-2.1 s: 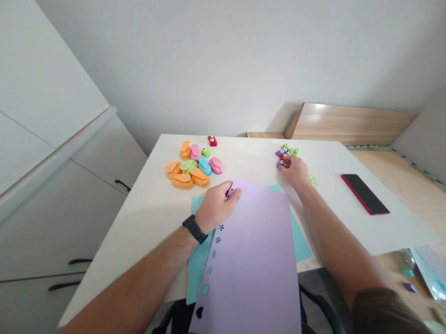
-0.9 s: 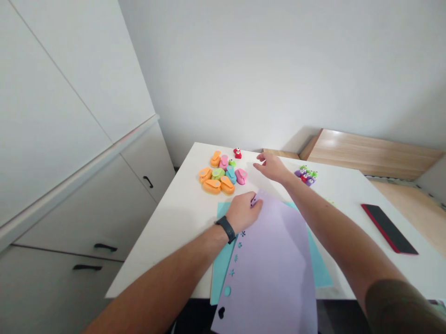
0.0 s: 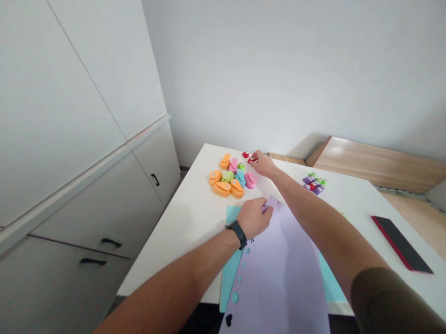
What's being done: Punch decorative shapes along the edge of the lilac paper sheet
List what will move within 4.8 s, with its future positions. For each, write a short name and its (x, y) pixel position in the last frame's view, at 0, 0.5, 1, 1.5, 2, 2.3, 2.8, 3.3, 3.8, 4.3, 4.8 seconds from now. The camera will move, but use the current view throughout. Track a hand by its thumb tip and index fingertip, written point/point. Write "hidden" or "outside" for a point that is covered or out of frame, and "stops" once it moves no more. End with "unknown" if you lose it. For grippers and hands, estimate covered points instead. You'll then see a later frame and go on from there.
small red craft punch: (252, 160) (289, 186) (299, 199) (299, 202) (299, 199) (299, 201) (298, 202) (297, 207) stops
right hand: (250, 162)/(252, 159) (291, 190)/(287, 181) (303, 202)/(297, 193) (299, 209)/(295, 197) (299, 207)/(296, 195) (299, 209)/(295, 196) (299, 209)/(296, 197) (297, 215)/(291, 201) (297, 216)/(290, 205) (297, 215)/(290, 206) (296, 216)/(293, 210)

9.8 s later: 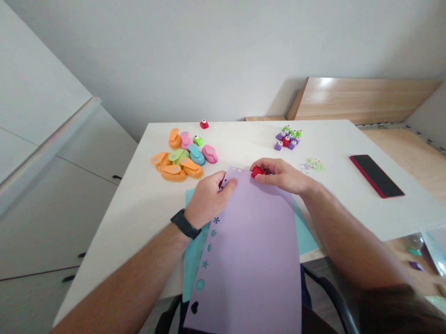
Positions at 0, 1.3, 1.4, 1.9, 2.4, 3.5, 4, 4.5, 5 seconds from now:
small red craft punch: (257, 172) (262, 171) (262, 170) (265, 167) (270, 162) (284, 161) stops
left hand: (236, 180)/(231, 189) (235, 180)/(232, 188) (236, 180)/(231, 188) (235, 179)/(230, 188) (234, 179)/(228, 188) (239, 185)/(243, 184) (240, 186)/(244, 185) stops
right hand: (256, 179)/(252, 175) (259, 179)/(255, 176) (258, 179)/(256, 175) (259, 175)/(255, 171) (263, 170)/(261, 168) (265, 172)/(265, 176) stops

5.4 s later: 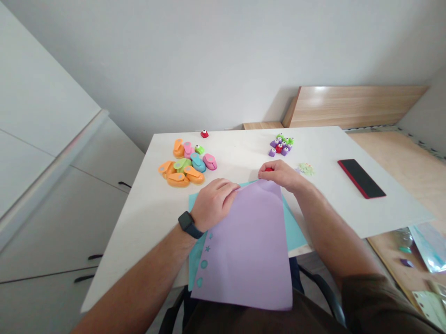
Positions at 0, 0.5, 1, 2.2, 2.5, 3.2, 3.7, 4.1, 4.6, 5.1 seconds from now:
lilac paper sheet: (246, 240) (246, 238) (247, 237) (246, 238) (244, 242) (237, 238) (237, 236) (240, 240) (241, 236) (241, 236)
small red craft punch: (269, 170) (299, 160) (304, 159) (278, 156) stops
small red craft punch: (204, 134) (204, 134) (204, 134) (204, 134) (204, 134) (202, 134) (212, 134) (246, 156) (256, 170) (256, 171)
left hand: (236, 192)/(240, 190) (232, 184)/(224, 195) (231, 184)/(222, 194) (230, 183)/(220, 193) (226, 181)/(218, 191) (223, 182)/(220, 191) (223, 182)/(220, 190) (225, 181)/(220, 190) (227, 180)/(220, 190) (228, 181)/(224, 189)
right hand: (259, 177)/(261, 179) (291, 165)/(292, 167) (299, 162)/(299, 165) (276, 160)/(282, 153) (272, 154)/(276, 148) (201, 139)/(202, 128) (210, 134)/(214, 133) (243, 161)/(243, 152) (252, 178)/(250, 166) (251, 181)/(249, 168)

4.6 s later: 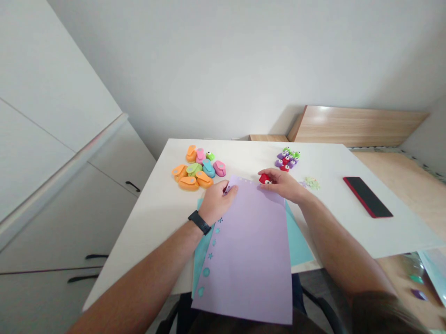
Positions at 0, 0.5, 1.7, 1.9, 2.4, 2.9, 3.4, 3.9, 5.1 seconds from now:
right hand: (261, 187)/(258, 175) (260, 189)/(258, 177) (260, 192)/(258, 180) (259, 193)/(257, 181) (261, 191)/(256, 182) (262, 192)/(257, 185) (262, 195)/(258, 187) (262, 196)/(256, 186) (261, 196)/(259, 190)

